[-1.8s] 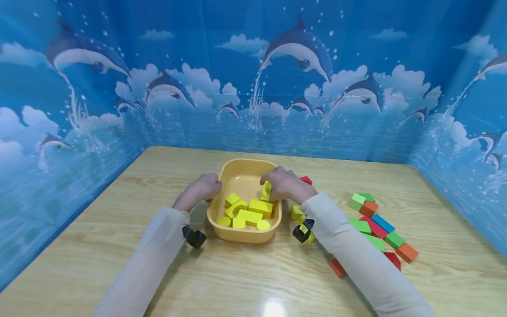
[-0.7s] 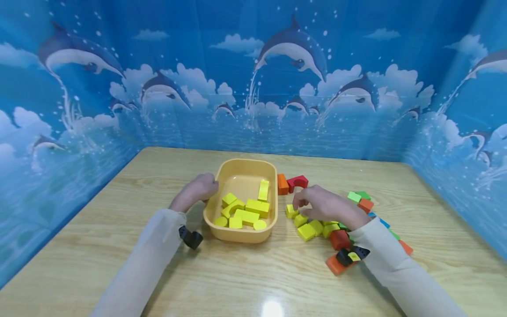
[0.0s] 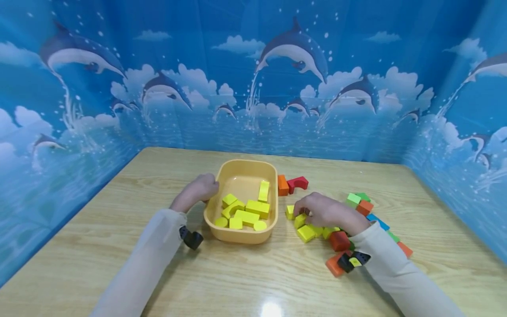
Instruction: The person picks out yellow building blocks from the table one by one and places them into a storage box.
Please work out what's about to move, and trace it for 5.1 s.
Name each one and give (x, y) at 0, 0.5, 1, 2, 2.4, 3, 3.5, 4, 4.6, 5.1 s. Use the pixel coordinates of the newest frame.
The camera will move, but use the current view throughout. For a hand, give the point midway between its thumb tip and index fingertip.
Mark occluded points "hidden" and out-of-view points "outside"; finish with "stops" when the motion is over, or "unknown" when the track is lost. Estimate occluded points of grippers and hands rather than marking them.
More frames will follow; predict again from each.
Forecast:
small yellow block: (300, 220) (280, 189) (246, 193) (241, 198) stops
small yellow notched block: hidden (329, 221) (329, 221) (329, 221) (329, 221) (329, 221) (326, 216) (283, 188) (254, 192) (254, 194)
right hand: (298, 220) (277, 189) (245, 193) (247, 191) (281, 189) (319, 215) (320, 218) (276, 191) (250, 194) (253, 192)

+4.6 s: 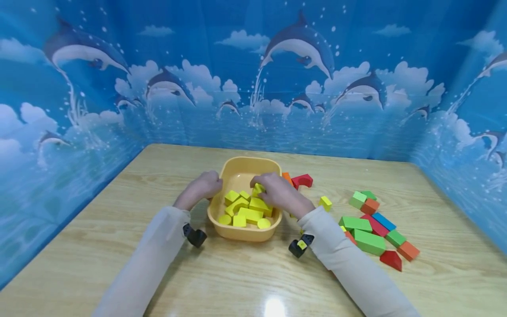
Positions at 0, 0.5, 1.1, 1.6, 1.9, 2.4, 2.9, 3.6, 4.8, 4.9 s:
small yellow block: (320, 227) (320, 227) (320, 227) (320, 227) (316, 225) (280, 190) (259, 190) (252, 182) stops
right hand: (253, 192) (257, 190) (293, 199) (318, 227) (313, 227) (276, 194) (255, 196) (253, 193) (257, 197) (258, 197)

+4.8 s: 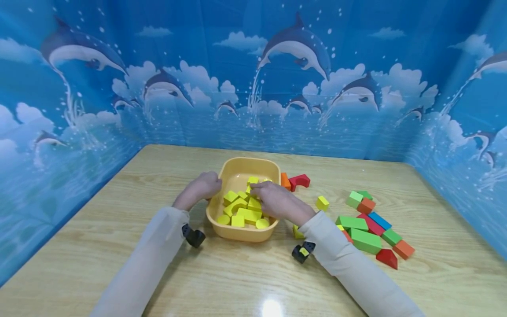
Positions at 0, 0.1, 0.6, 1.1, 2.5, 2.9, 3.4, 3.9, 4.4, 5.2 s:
flat yellow square block: (298, 232) (298, 232) (298, 232) (298, 232) (298, 212) (288, 203) (274, 190) (252, 191) (244, 189) (236, 184)
right hand: (255, 197) (255, 197) (260, 190) (295, 194) (293, 217) (282, 205) (269, 190) (247, 195) stops

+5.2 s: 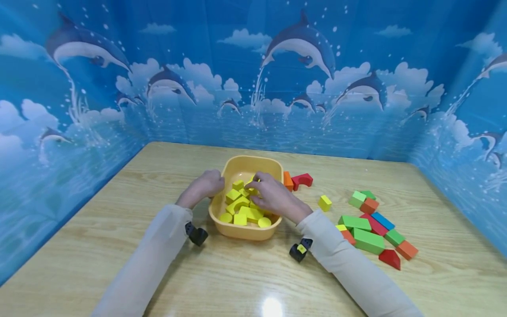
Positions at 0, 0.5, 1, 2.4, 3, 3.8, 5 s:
small yellow rectangular block: (325, 203) (325, 203) (325, 203) (272, 180) (258, 192) stops
yellow cube block: (296, 210) (296, 210) (296, 210) (296, 210) (296, 210) (296, 210) (289, 171)
right hand: (247, 194) (248, 194) (292, 179) (267, 180) (259, 192) (288, 196) (281, 172)

